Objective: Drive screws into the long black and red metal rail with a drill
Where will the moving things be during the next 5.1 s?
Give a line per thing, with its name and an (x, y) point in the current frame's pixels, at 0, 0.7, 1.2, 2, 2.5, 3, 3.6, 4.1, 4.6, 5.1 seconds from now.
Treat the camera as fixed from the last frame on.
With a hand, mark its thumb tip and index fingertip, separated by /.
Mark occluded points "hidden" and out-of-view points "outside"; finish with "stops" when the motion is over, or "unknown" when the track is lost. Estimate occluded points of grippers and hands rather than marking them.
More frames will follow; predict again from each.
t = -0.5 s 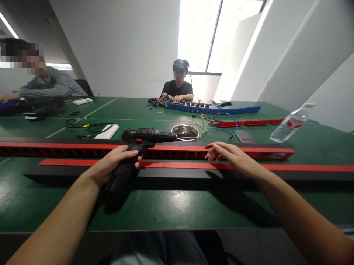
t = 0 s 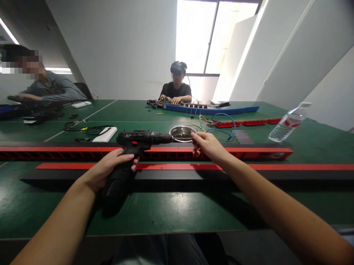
right hand: (190, 133)/(194, 143) (180, 135)/(183, 136) unknown

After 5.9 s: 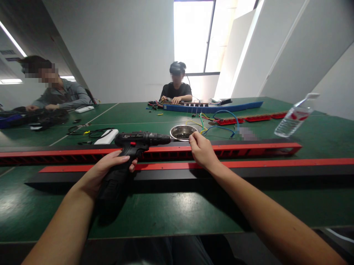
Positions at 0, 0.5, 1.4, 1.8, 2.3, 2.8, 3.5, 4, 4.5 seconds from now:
black cordless drill: (129, 152) (130, 152) (130, 152) (130, 152) (130, 152) (130, 151) (97, 135) (103, 129) (143, 114)
long black and red metal rail: (191, 174) (191, 174) (191, 174) (191, 174) (191, 174) (191, 174) (194, 173) (197, 174) (198, 173)
small black screw: (189, 140) (189, 140) (189, 140) (189, 140) (190, 140) (189, 141) (168, 157) (160, 167) (161, 169)
left hand: (131, 158)/(135, 157) (131, 158)/(135, 157) (130, 158)/(135, 156) (130, 159)/(136, 156) (130, 159)/(135, 156) (131, 159)/(133, 158) (92, 147)/(102, 133) (77, 135)/(95, 120) (130, 120)/(138, 113)
right hand: (190, 136)/(193, 144) (190, 136)/(193, 144) (190, 137)/(193, 144) (190, 137)/(193, 144) (190, 137)/(193, 144) (190, 137)/(193, 145) (166, 175)/(166, 162) (162, 189)/(158, 168) (164, 187)/(166, 169)

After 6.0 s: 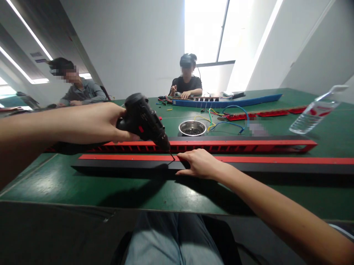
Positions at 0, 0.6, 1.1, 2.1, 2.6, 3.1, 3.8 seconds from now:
black cordless drill: (138, 122) (137, 139) (146, 145) (143, 144) stops
long black and red metal rail: (204, 166) (201, 167) (224, 168) stops
left hand: (137, 136)/(137, 124) (144, 143)/(144, 147) (152, 151)/(152, 151) (149, 147)/(150, 148) stops
right hand: (177, 176)/(180, 163) (210, 176)/(204, 157) (221, 172)/(216, 157) (193, 127)/(196, 130) unknown

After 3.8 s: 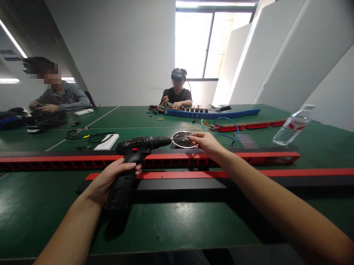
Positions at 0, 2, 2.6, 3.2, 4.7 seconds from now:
small black screw: (189, 138) (195, 148) stops
left hand: (138, 164)/(139, 166) (137, 170)/(140, 166) (140, 171)/(142, 167) stops
right hand: (187, 139)/(188, 140) (195, 143)/(195, 154) stops

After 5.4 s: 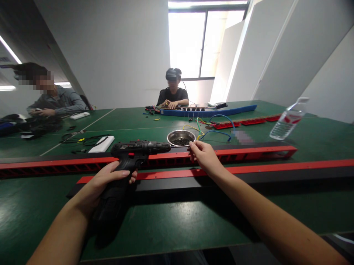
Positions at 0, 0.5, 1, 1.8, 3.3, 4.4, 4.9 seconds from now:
black cordless drill: (128, 165) (128, 165) (128, 165) (126, 164) (124, 164) hidden (137, 126)
long black and red metal rail: (216, 179) (216, 179) (216, 179) (216, 179) (216, 179) (216, 179) (232, 180)
small black screw: (189, 146) (189, 146) (189, 146) (188, 146) (188, 147) (176, 169) (179, 175)
right hand: (188, 141)/(189, 151) (188, 141)/(189, 152) (187, 141)/(189, 151) (186, 142)/(189, 153) (195, 152)/(193, 155) (181, 174)/(175, 175) (184, 190)/(173, 170)

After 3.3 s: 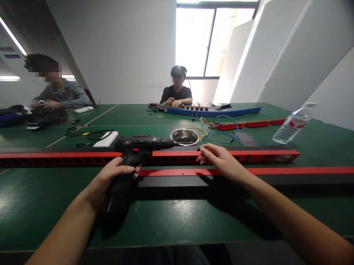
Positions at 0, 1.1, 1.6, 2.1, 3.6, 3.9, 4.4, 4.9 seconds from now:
black cordless drill: (131, 159) hidden (144, 123) (179, 118) hidden (147, 122) (135, 126) (132, 148)
long black and red metal rail: (226, 180) (226, 180) (235, 180) (235, 179) (229, 178) stops
small black screw: (194, 146) (181, 167) (183, 173) (189, 175) (181, 173) (181, 170) (186, 163) hidden
right hand: (200, 152)/(197, 155) (186, 172)/(179, 173) (188, 188)/(177, 167) (184, 194)/(184, 178) (195, 180)/(180, 171) (186, 176)/(180, 174) (187, 168)/(187, 170) (189, 153)/(190, 158)

